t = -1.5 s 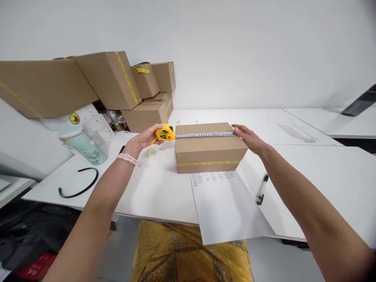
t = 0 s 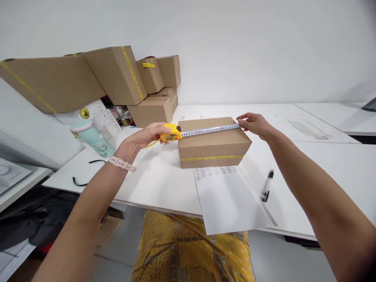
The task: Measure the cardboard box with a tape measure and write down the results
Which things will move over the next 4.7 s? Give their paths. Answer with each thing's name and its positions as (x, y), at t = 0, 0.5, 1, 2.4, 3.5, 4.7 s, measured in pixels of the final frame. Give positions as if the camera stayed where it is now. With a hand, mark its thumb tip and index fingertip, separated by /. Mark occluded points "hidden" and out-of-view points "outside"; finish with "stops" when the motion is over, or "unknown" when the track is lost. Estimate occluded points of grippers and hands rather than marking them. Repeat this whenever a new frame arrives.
yellow tape measure: (172, 132) (222, 176) (225, 166) (189, 162) (215, 193) (221, 233)
small cardboard box with yellow tape stripe: (213, 143) (213, 143) (213, 143) (213, 134) (212, 134) (211, 145)
left hand: (172, 133)/(178, 131) (231, 176)/(224, 173) (235, 154)/(230, 161) (198, 167)/(189, 151) (225, 207)/(215, 184) (228, 269)/(222, 216)
right hand: (236, 120)/(237, 121) (212, 113)/(213, 116) (210, 118)/(208, 121) (236, 114)/(228, 116) (226, 119)/(212, 111) (214, 142)/(218, 118)

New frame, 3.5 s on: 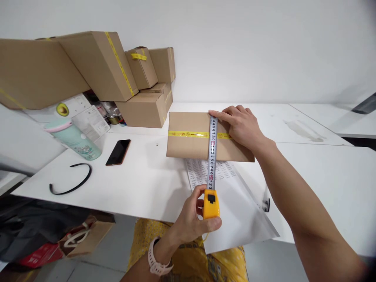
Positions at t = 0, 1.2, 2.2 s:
yellow tape measure: (211, 204) (218, 248) (212, 241)
small cardboard box with yellow tape stripe: (209, 137) (207, 150) (208, 139)
left hand: (222, 223)/(212, 192) outside/(219, 228) (221, 278)/(215, 224)
right hand: (223, 121)/(208, 111) (211, 147)/(216, 120) (245, 149)/(245, 139)

